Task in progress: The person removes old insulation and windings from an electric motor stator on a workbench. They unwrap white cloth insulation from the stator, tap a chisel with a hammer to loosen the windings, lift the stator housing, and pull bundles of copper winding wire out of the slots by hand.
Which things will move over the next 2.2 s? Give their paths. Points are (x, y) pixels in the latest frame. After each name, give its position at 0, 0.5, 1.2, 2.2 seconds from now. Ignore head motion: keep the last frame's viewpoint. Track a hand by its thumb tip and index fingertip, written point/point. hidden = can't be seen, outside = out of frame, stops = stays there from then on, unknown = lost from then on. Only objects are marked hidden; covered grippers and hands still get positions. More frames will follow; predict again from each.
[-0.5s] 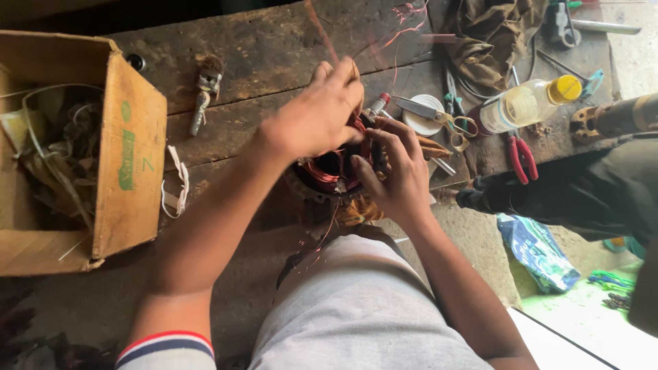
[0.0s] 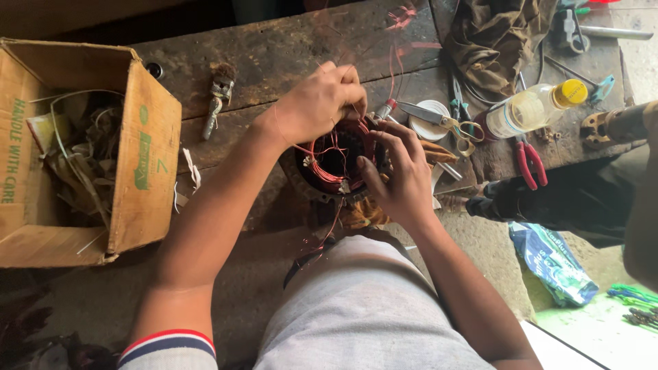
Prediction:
copper winding wire strands: (357, 111) (346, 98) (330, 97) (315, 106)
left hand: (355, 112)/(359, 107) (354, 107)/(366, 109) (366, 119)/(356, 110) (346, 109)/(341, 95)
right hand: (363, 162)/(373, 134) (353, 159)/(371, 126) (360, 156)/(376, 128) (358, 169)/(359, 116)

